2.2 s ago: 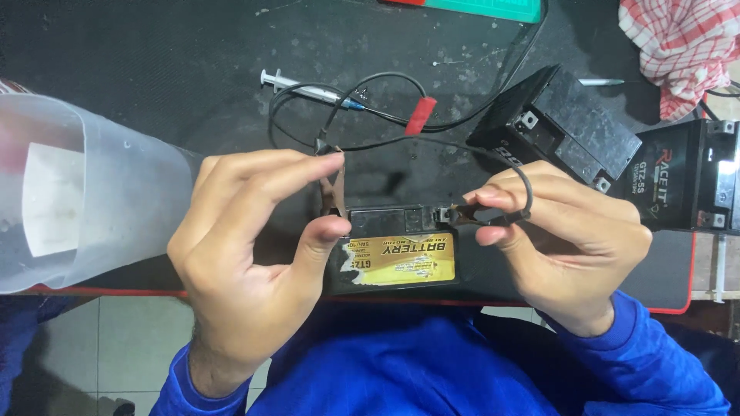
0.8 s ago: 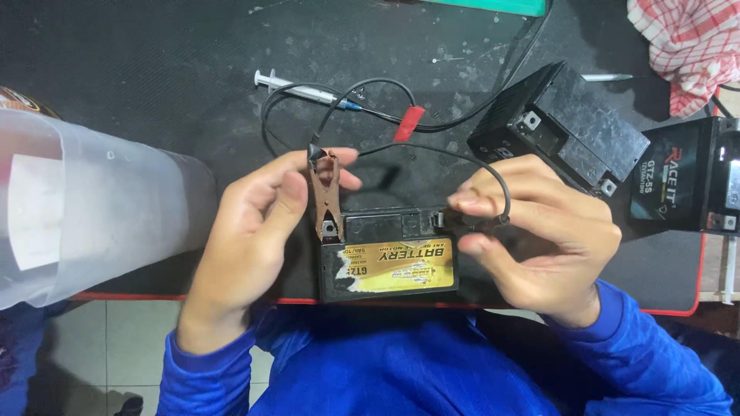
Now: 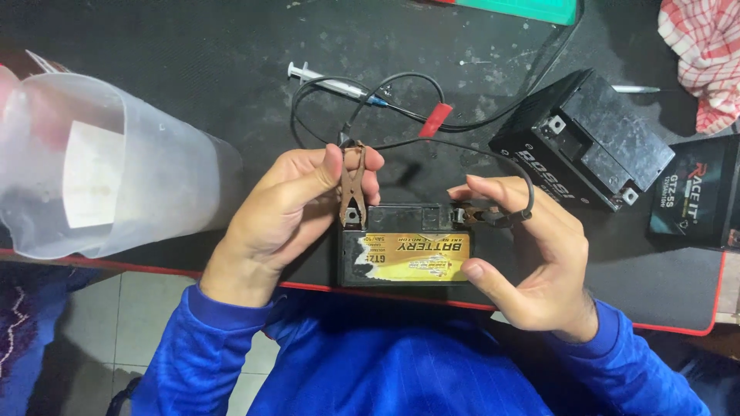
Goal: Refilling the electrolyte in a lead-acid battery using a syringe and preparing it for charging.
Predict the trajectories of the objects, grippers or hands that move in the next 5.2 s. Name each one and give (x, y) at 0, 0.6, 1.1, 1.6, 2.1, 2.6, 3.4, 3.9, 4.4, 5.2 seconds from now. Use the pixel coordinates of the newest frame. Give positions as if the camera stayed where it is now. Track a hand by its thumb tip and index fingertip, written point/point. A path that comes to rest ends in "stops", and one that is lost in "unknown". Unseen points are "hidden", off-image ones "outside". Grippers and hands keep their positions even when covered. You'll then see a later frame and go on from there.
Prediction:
copper alligator clamp on cable: (354, 187) (356, 182) (355, 185) (354, 185) (352, 185) (351, 183) (351, 187) (348, 188) (363, 172) (342, 219)
left hand: (339, 152)/(380, 167) (344, 146)/(388, 158) (345, 149)/(381, 163) (341, 141)/(380, 158) (350, 142)/(377, 166) (346, 146)/(374, 166) (341, 147)/(377, 161) (336, 156)/(368, 163) (322, 181)/(395, 147) (346, 229)/(356, 199)
right hand: (465, 258)/(472, 182) (451, 271)/(461, 177) (425, 307)/(444, 180) (426, 308)/(443, 184) stops

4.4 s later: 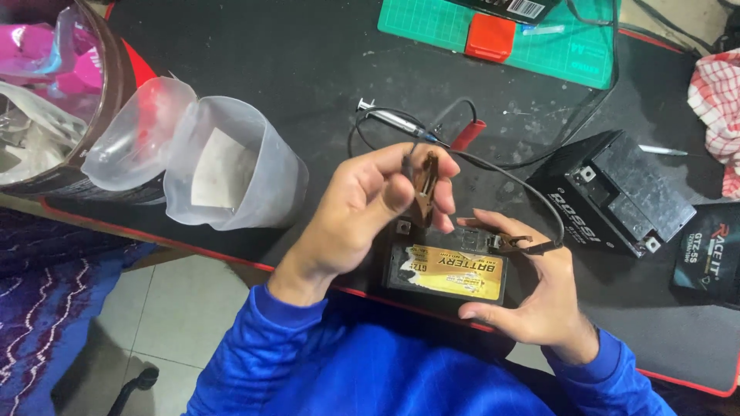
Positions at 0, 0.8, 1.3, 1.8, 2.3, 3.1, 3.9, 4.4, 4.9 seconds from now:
black battery with yellow label: (447, 266) (451, 264) (452, 264) (454, 266) (449, 265) (454, 225) (432, 221) (420, 220) (380, 197)
copper alligator clamp on cable: (425, 188) (403, 224) (409, 227) (417, 229) (411, 229) (428, 161) stops
left hand: (406, 189)/(451, 173) (410, 230)/(417, 209) (416, 228)/(426, 221) (426, 236)/(429, 214) (425, 249)/(421, 201) (459, 288)/(398, 178) (449, 276)/(367, 157) (439, 275)/(376, 186) (406, 235)/(328, 169)
right hand: (457, 313)/(478, 213) (458, 313)/(480, 213) (457, 315)/(480, 213) (459, 316)/(480, 213) (454, 320)/(487, 201) (444, 259)/(487, 203) (495, 341)/(517, 271) (643, 273)/(646, 245) (373, 244)/(436, 201)

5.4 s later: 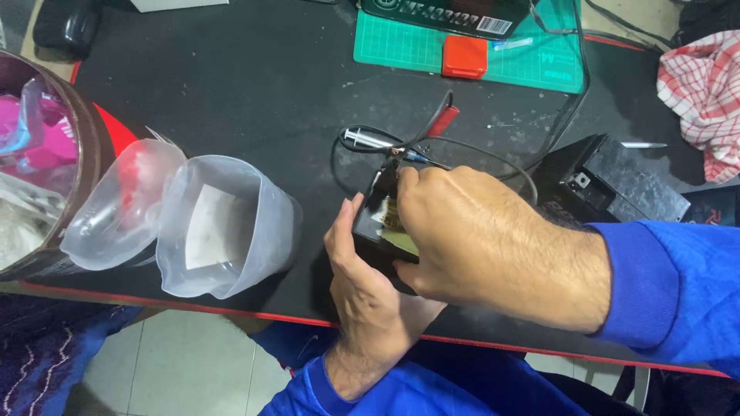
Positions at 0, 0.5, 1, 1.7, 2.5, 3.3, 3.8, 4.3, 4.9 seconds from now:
black battery with yellow label: (387, 214) (466, 148) (473, 68) (260, 46) (275, 42) (270, 66) stops
black Bossi battery: (607, 185) (607, 185) (607, 185) (607, 185) (607, 185) (607, 185) (651, 228) (643, 227) (564, 290)
left hand: (455, 260)/(344, 208) (456, 271)/(379, 200) (442, 271)/(431, 214) (438, 276)/(417, 217) (438, 272)/(419, 217) (455, 292)/(449, 232) (491, 301)/(487, 237) (508, 299)/(501, 224) (518, 326)/(535, 229)
right hand: (404, 263)/(428, 211) (427, 194)/(520, 163) (438, 122)/(504, 70) (270, 56)/(287, 20) (289, 59)/(279, 28) unknown

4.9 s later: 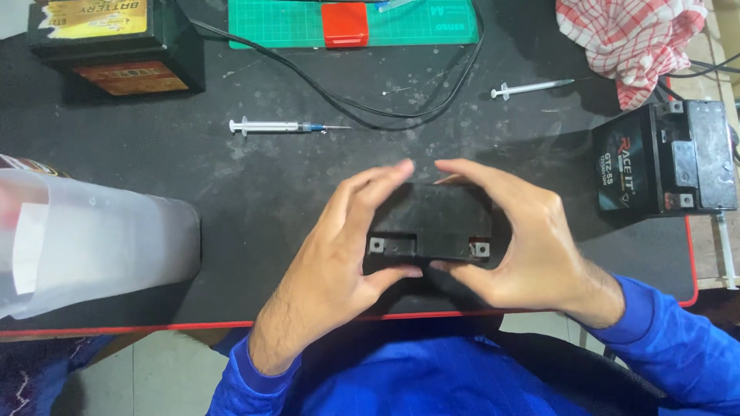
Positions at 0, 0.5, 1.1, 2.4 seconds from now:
black Bossi battery: (430, 223) (402, 234) (402, 234) (584, 316)
left hand: (422, 273)/(405, 168) (397, 273)/(389, 209) (398, 274)/(362, 193) (585, 236)/(596, 116)
right hand: (440, 261)/(441, 166) (420, 266)/(401, 174) (418, 280)/(413, 176) (591, 360)/(569, 271)

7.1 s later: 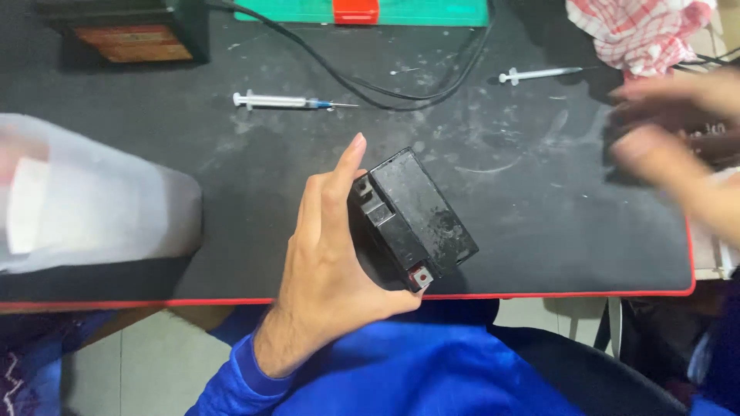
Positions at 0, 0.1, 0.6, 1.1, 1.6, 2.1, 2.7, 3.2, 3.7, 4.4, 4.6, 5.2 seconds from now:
black Race It battery: (413, 222) (402, 220) (332, 215) (321, 202) (337, 206) (352, 214) (362, 208) (372, 202) (381, 198) (350, 201) (350, 201) (357, 212)
syringe with blue needle hub: (283, 102) (283, 102) (258, 113) (266, 101) (396, 132) (433, 146) (423, 150) stops
flat black battery cover: (425, 208) (425, 208) (425, 208) (425, 208) (425, 208) (425, 208) (361, 194) (373, 190) (389, 186) (359, 189) (353, 186) (434, 88)
left hand: (412, 290)/(353, 143) (405, 292)/(335, 148) (378, 261)/(232, 178) (389, 256)/(227, 179) (360, 255)/(247, 187) (361, 255)/(290, 178) (326, 227)/(314, 183) (353, 217)/(342, 186) (361, 183)/(346, 215) (330, 230)/(301, 173) (355, 283)/(256, 166) (319, 242)/(291, 184)
right hand: (588, 159)/(574, 119) (540, 168)/(524, 137) (303, 112)/(295, 97) (290, 101)/(289, 93) (421, 138)/(421, 128) (457, 154)/(449, 141) (408, 202)/(404, 176) (406, 201)/(402, 179) (413, 207)/(406, 182) (420, 185)/(411, 180) (422, 176)/(417, 173) (497, 82)/(488, 99)

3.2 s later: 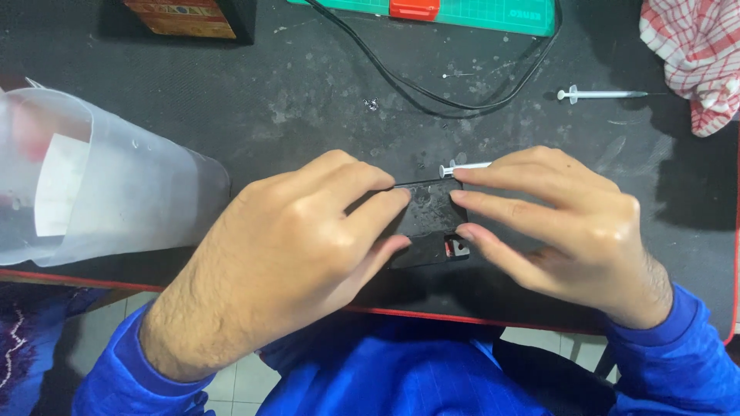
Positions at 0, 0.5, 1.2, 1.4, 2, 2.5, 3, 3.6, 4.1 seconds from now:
black Race It battery: (422, 222) (433, 220) (404, 222) (404, 222) (400, 227) (405, 229) (406, 227) stops
flat black battery cover: (423, 208) (442, 206) (408, 204) (401, 201) (496, 98) (464, 132) (453, 132) stops
left hand: (397, 233)/(392, 201) (415, 202)/(392, 232) (379, 252)/(356, 186) (391, 304)/(304, 169) (352, 249)/(332, 187) (348, 247)/(335, 184) (351, 246)/(343, 182) stops
right hand: (457, 223)/(457, 200) (465, 231)/(460, 203) (478, 211)/(468, 203) (482, 202)/(476, 197) (569, 101)/(556, 118) (526, 118)/(512, 108) (538, 124)/(514, 94) (529, 129)/(517, 124) (507, 148)/(507, 155)

